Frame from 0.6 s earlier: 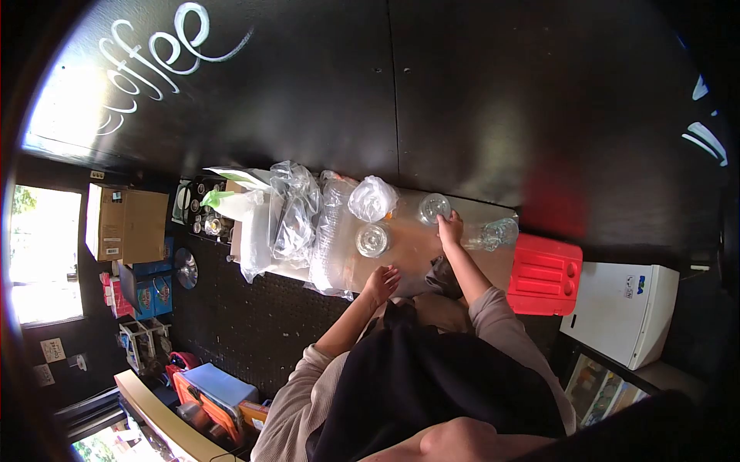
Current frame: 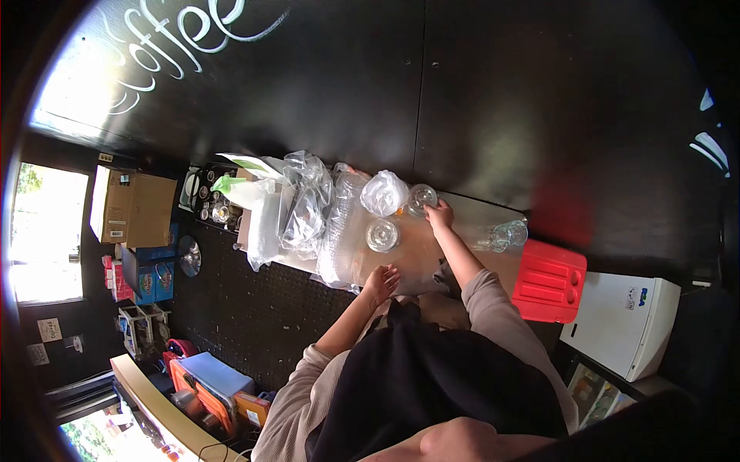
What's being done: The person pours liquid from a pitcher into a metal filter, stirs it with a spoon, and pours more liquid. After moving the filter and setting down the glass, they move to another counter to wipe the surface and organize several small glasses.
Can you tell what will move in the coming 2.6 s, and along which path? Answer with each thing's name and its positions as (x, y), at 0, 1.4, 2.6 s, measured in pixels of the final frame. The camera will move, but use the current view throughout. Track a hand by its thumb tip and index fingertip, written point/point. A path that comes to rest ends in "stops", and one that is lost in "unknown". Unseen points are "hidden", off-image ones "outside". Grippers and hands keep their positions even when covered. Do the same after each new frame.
dark gray cloth: (444, 276) (448, 269) (446, 260)
left hand: (386, 265)/(392, 263) (397, 275)/(403, 274) (371, 276)/(377, 274)
right hand: (423, 200)/(432, 195) (446, 289)/(449, 269) (451, 275)/(448, 258)

